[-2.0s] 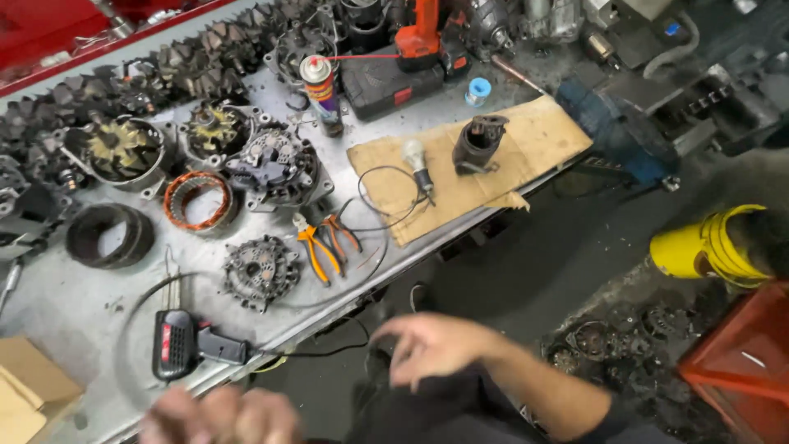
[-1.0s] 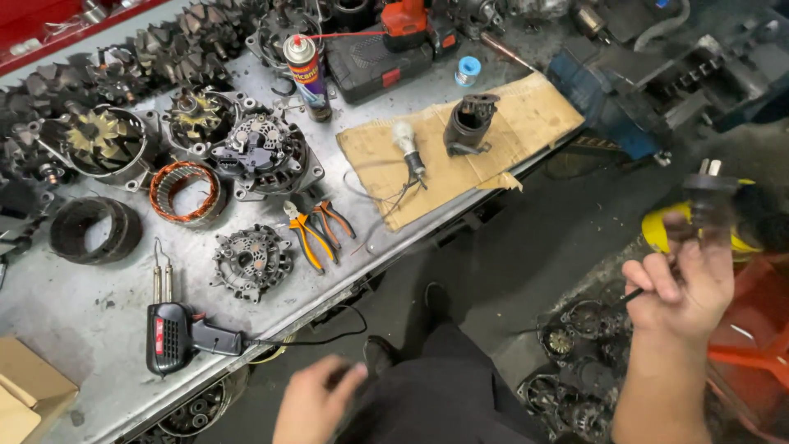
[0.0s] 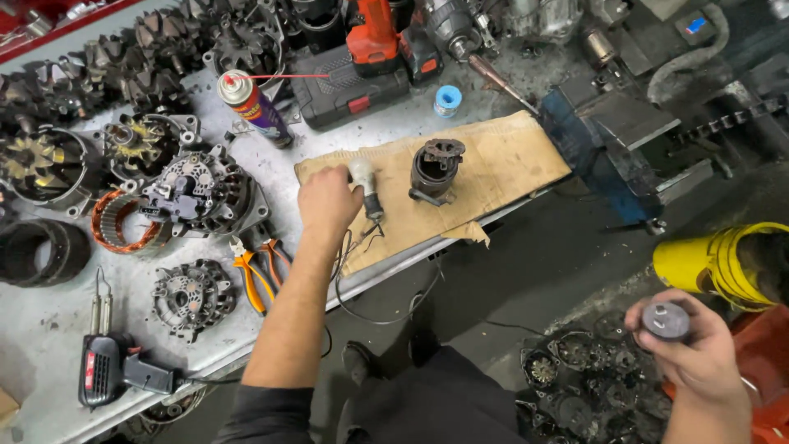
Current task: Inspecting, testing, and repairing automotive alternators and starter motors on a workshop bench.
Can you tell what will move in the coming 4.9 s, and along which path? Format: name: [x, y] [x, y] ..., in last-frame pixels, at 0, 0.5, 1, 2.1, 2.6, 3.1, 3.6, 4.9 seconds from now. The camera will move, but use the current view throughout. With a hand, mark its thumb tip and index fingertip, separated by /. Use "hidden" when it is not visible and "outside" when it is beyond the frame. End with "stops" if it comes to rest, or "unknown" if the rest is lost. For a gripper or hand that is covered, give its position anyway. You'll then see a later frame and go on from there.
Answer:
test lamp bulb with black wire leads: [370, 197] [370, 201] [372, 197] [376, 197] [385, 179] [374, 186] [384, 178] [384, 178]
black power plug with cord: [664, 321] [624, 327] [550, 331] [461, 276] [458, 347] [451, 355] [398, 354] [321, 369]
left hand: [352, 187]/[340, 186] [362, 269]/[356, 262] [366, 273]/[351, 270] [347, 257]/[342, 257] [343, 234]/[335, 236] [336, 264]/[325, 256] [395, 402]/[392, 365] [323, 377]/[327, 372]
right hand: [646, 342]/[653, 309] [597, 339]/[599, 331] [525, 341]/[526, 337] [436, 276]/[433, 269] [442, 364]/[450, 361] [438, 376]/[442, 369] [384, 369]/[375, 351] [414, 366]/[418, 351]

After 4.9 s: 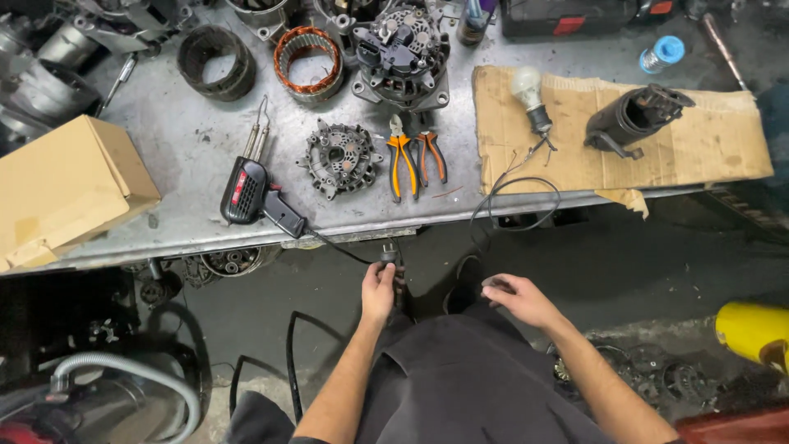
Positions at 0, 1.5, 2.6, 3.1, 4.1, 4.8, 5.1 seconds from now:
test lamp bulb with black wire leads: [536, 113] [536, 113] [536, 113] [536, 113] [536, 113] [517, 111] [514, 113]
black power plug with cord: [388, 258] [381, 250] [382, 247] [380, 247] hidden [408, 213] [408, 213]
left hand: [390, 264]/[390, 263] [378, 257]/[380, 254] [378, 256]/[380, 252] [377, 254]/[379, 250] [374, 271]/[358, 284] [488, 184]/[475, 173] [484, 184]/[473, 175]
right hand: [484, 291]/[486, 282] [455, 319]/[461, 318] [458, 328]/[469, 327] [461, 329]/[470, 330] [464, 329]/[470, 326] [570, 169]/[565, 164] [560, 155]/[555, 146]

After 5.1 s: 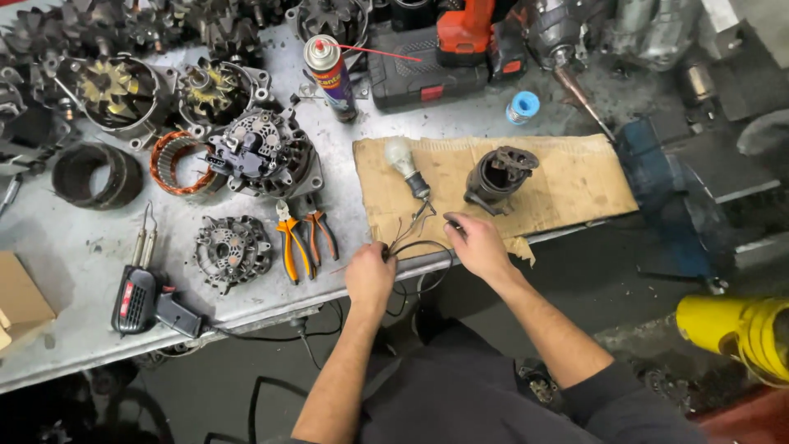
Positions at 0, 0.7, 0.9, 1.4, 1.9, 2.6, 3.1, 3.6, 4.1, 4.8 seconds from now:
test lamp bulb with black wire leads: [413, 179] [418, 179] [419, 179] [420, 181] [422, 185] [422, 188] [430, 196] [421, 204] [431, 207] [431, 209]
left hand: [394, 261]/[383, 253] [392, 249]/[386, 246] [394, 248]/[388, 245] [398, 248]/[392, 243] [391, 247]/[384, 245] [388, 245]/[384, 241] [390, 239]/[388, 234] [378, 238]/[373, 233] [371, 239]/[368, 237] [386, 239]/[388, 238]
right hand: [447, 228]/[442, 218] [440, 215]/[436, 209] [437, 220]/[433, 213] [434, 215]/[437, 214] [434, 215]/[439, 216] [441, 224]/[442, 222] [445, 232]/[444, 230] [448, 233]/[447, 233] [451, 232]/[452, 233] [449, 239]/[451, 236]

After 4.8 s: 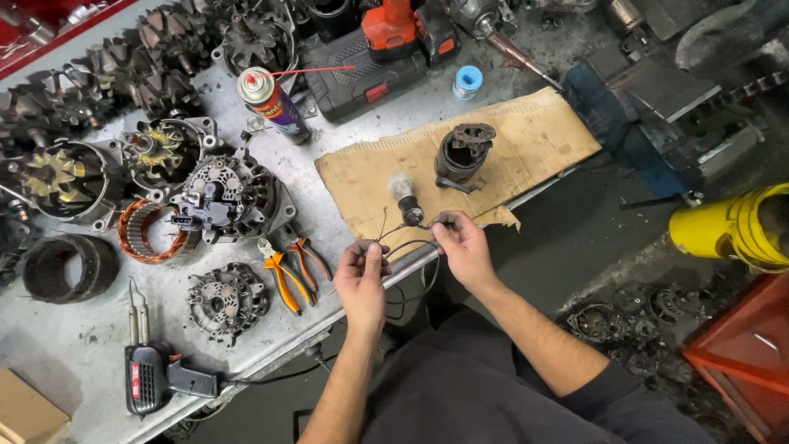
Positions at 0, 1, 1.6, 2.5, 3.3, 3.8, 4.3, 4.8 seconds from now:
test lamp bulb with black wire leads: [408, 203] [436, 219] [495, 206] [488, 213] [478, 212] [452, 213] [462, 203] [470, 195]
left hand: [374, 245]/[375, 243] [386, 257]/[386, 252] [417, 251]/[423, 245] [412, 246]/[421, 241] [412, 242]/[420, 236] [370, 224]/[378, 217] [393, 194]/[397, 194] [412, 172]/[412, 177]
right hand: [434, 225]/[435, 221] [451, 220]/[457, 214] [516, 203]/[516, 206] [522, 216]/[526, 214] [517, 199]/[519, 207] [480, 209]/[483, 216] [499, 189]/[499, 200] [507, 177]/[508, 185]

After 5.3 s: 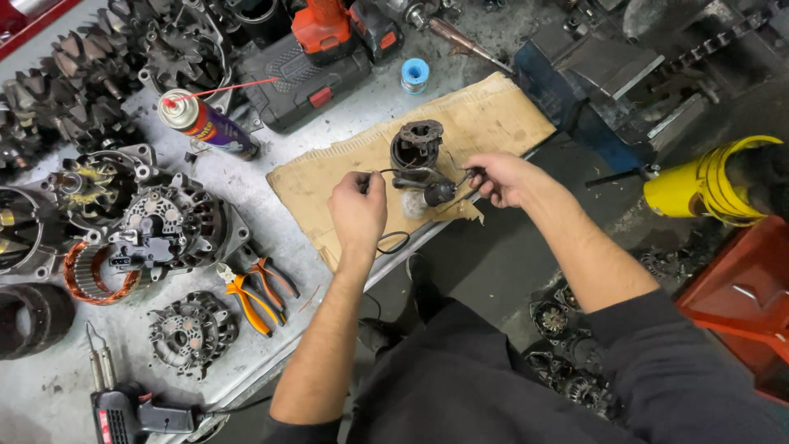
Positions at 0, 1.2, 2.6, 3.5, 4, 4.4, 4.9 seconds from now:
test lamp bulb with black wire leads: [433, 195] [430, 199] [463, 174] [394, 210] [389, 214] [396, 207] [399, 205]
left hand: [374, 174]/[375, 179] [368, 165]/[365, 171] [397, 204]/[398, 205] [323, 237]/[330, 233] [340, 203]/[345, 201] [362, 191]/[362, 195] [385, 165]/[380, 167]
right hand: [462, 166]/[471, 172] [455, 163]/[464, 169] [490, 138]/[488, 153] [428, 190]/[425, 199] [422, 209]/[417, 218] [431, 203]/[428, 211] [431, 204]/[428, 213]

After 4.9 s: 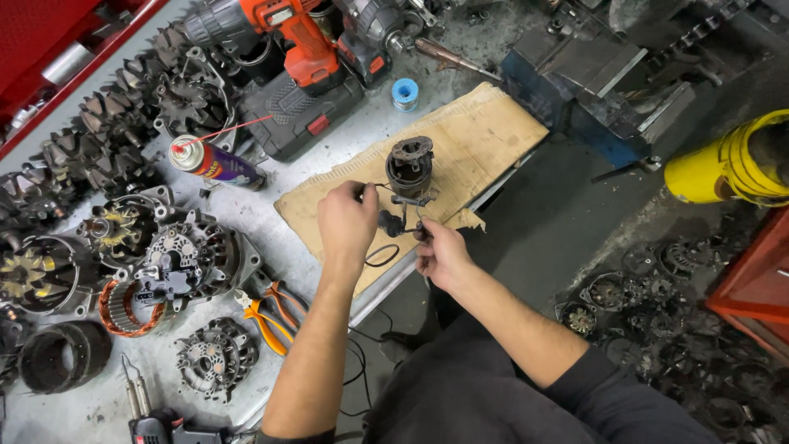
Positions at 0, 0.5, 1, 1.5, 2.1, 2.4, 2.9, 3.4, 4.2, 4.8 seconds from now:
test lamp bulb with black wire leads: [391, 223] [394, 226] [394, 225] [393, 226] [393, 226] [403, 227] stops
left hand: [371, 187]/[369, 189] [387, 179]/[380, 183] [386, 174]/[383, 177] [395, 173]/[389, 173] [405, 180]/[396, 178] [412, 182]/[401, 185] [409, 182]/[399, 190] [413, 187]/[400, 191] [404, 188]/[397, 180] [393, 194]/[390, 185]

